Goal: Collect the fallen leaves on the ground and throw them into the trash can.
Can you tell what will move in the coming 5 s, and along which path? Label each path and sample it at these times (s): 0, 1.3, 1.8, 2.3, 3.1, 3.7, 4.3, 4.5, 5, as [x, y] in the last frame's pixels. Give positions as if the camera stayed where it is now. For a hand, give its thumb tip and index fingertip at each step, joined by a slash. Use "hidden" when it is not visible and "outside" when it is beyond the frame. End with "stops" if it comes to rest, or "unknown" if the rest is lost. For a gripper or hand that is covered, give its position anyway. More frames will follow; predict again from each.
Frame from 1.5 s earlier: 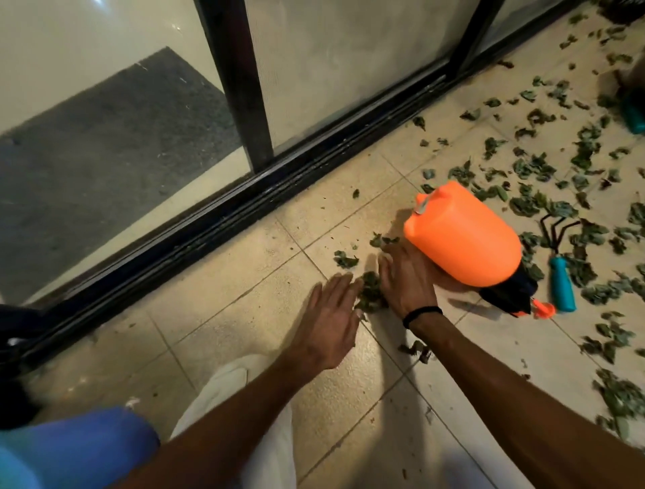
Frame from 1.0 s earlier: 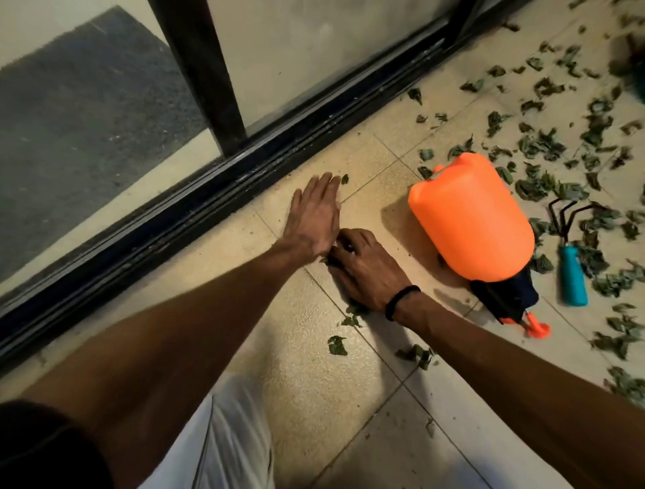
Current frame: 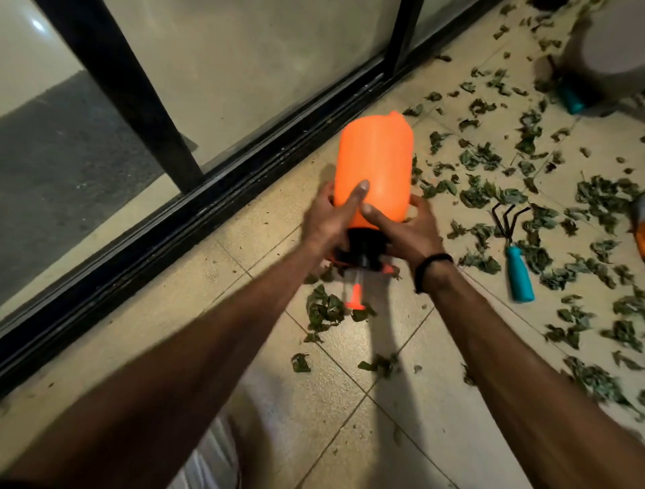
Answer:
orange pump sprayer: [373, 184] [312, 175] stops
bunch of fallen green leaves: [326, 309] [329, 323] [337, 352] [328, 341] [298, 340] [342, 367] [286, 339] [287, 336] [258, 328]
left hand: [365, 182]/[342, 180] [321, 304]/[320, 286] [313, 336]/[319, 343] [300, 327]/[309, 324] [277, 308]/[290, 317] [277, 304]/[288, 308] [291, 298]/[315, 297] [294, 301]/[315, 301] [260, 295]/[282, 296]
right hand: [364, 205]/[401, 194] [323, 300]/[330, 305] [388, 387]/[394, 320] [316, 360]/[346, 299] [319, 327]/[318, 322] [350, 325]/[352, 322] [283, 324]/[294, 314] [316, 296]/[314, 291] [340, 333]/[343, 323]

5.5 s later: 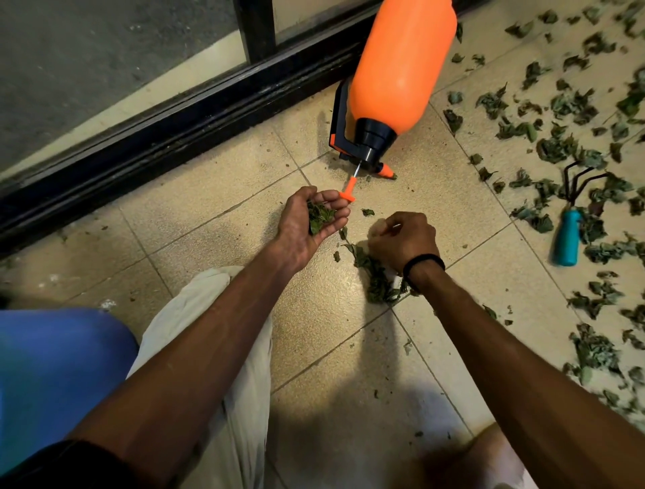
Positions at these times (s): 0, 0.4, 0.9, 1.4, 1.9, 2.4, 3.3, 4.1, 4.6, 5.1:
bunch of fallen green leaves: [321, 216] [323, 218] [309, 211] [328, 222] [334, 230] [329, 226] [354, 229] [350, 230] [351, 234] [347, 240]
left hand: [313, 194]/[341, 200] [316, 200]/[342, 201] [302, 193]/[325, 193] [324, 200]/[349, 207] [335, 209]/[358, 213] [322, 205]/[350, 208] [350, 203]/[371, 214] [348, 207]/[365, 214] [350, 207]/[367, 219] [355, 213]/[372, 225]
right hand: [373, 241]/[378, 236] [370, 188]/[371, 192] [346, 274]/[338, 258] [359, 230]/[357, 224] [391, 223]/[397, 230] [373, 267]/[383, 258] [386, 212]/[383, 206] [371, 309]/[365, 297] [391, 267]/[389, 263] [363, 222]/[361, 218]

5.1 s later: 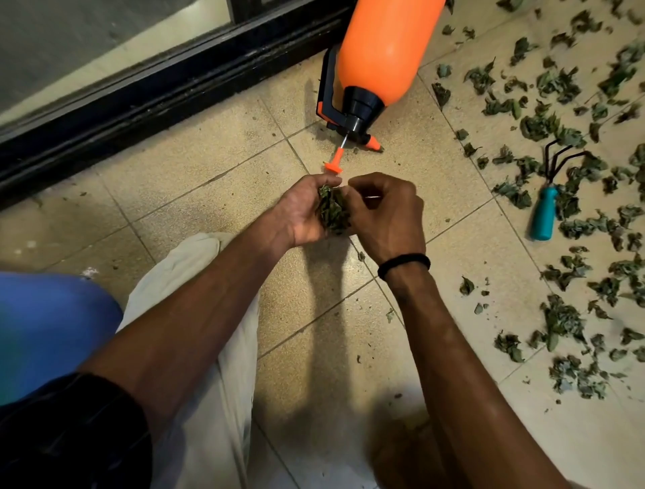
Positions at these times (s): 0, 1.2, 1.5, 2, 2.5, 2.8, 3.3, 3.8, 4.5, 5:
bunch of fallen green leaves: [333, 209] [325, 200] [327, 202] [334, 212] [361, 187] hidden hidden hidden hidden hidden
left hand: [341, 183]/[358, 194] [336, 179]/[346, 182] [333, 185]/[346, 187] [340, 195]/[351, 196] [356, 156]/[384, 158] outside outside unknown
right hand: [348, 188]/[347, 185] [367, 230]/[363, 229] [350, 203]/[353, 209] [347, 208]/[349, 202] [390, 160]/[374, 163] [10, 162]/[1, 178] outside unknown

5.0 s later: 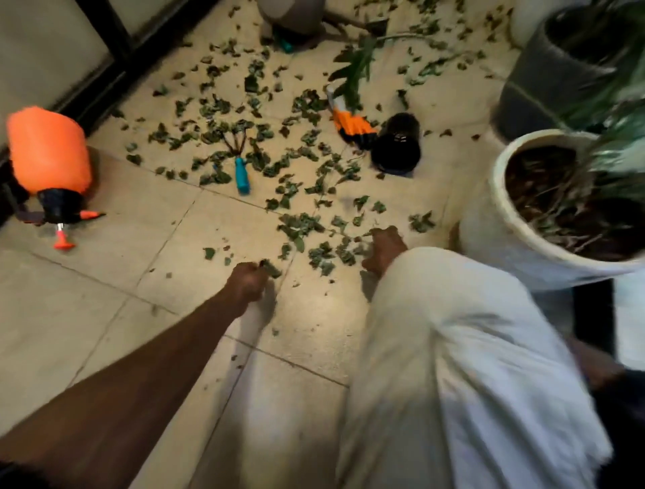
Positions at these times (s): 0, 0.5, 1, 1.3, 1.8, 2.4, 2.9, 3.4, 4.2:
bunch of fallen green leaves: [314, 242] [314, 242] [314, 242] [301, 236] [306, 230] [308, 230] [299, 240] [304, 240] [278, 201]
left hand: [273, 272]/[271, 278] [290, 236]/[290, 230] [282, 238]/[280, 253] [236, 185]/[227, 196] [246, 197]/[245, 199] [289, 215]/[298, 215] [296, 218]/[303, 223] [291, 211]/[298, 214] [282, 196]/[295, 202]

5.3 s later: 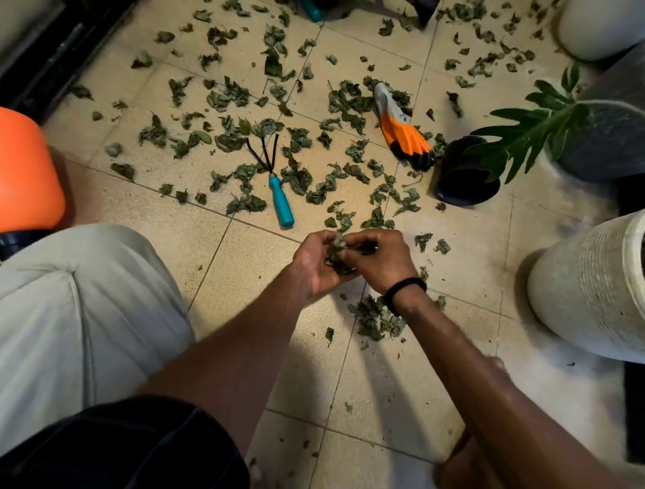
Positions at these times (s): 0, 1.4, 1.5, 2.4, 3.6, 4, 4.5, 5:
bunch of fallen green leaves: [339, 256] [330, 255] [325, 254] [324, 257] [345, 270] [353, 268] [361, 275] [360, 269]
left hand: [334, 239]/[354, 243] [326, 235]/[345, 238] [327, 232]/[349, 236] [330, 238]/[340, 238] [350, 252]/[359, 254] [357, 253]/[365, 254] [365, 257]/[379, 259] [366, 251]/[376, 251]
right hand: [341, 254]/[344, 240] [346, 260]/[350, 251] [326, 254]/[331, 241] [356, 303]/[372, 301] [417, 301]/[420, 293] [390, 335]/[385, 325] [393, 271]/[394, 262] [421, 267]/[415, 259]

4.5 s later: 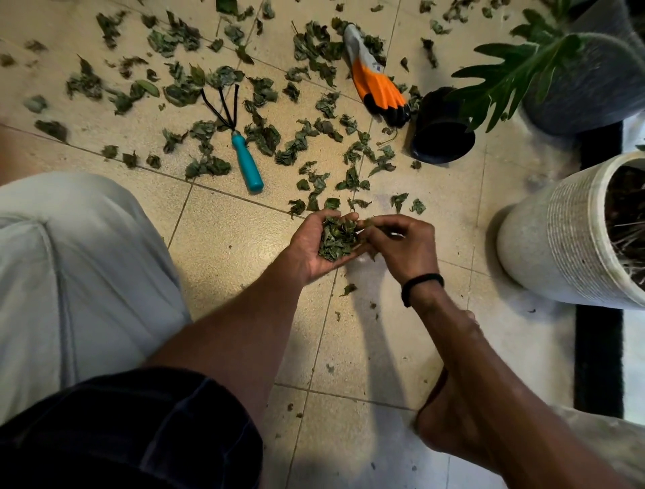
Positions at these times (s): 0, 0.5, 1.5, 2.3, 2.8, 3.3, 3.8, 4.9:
bunch of fallen green leaves: [338, 238] [337, 231] [328, 233] [329, 235] [336, 231] [333, 226] [318, 233] [287, 210]
left hand: [342, 219]/[355, 222] [343, 213]/[352, 213] [330, 211]/[340, 212] [332, 214]/[342, 215] [334, 212]/[349, 212] [330, 208]/[344, 206] [317, 214]/[330, 211] [280, 193]/[294, 187]
right hand: [371, 232]/[371, 223] [399, 227]/[392, 219] [376, 259]/[371, 254] [376, 245]/[366, 236] [368, 231]/[370, 220] [370, 210]/[366, 198] [390, 208]/[393, 200] [313, 272]/[309, 268]

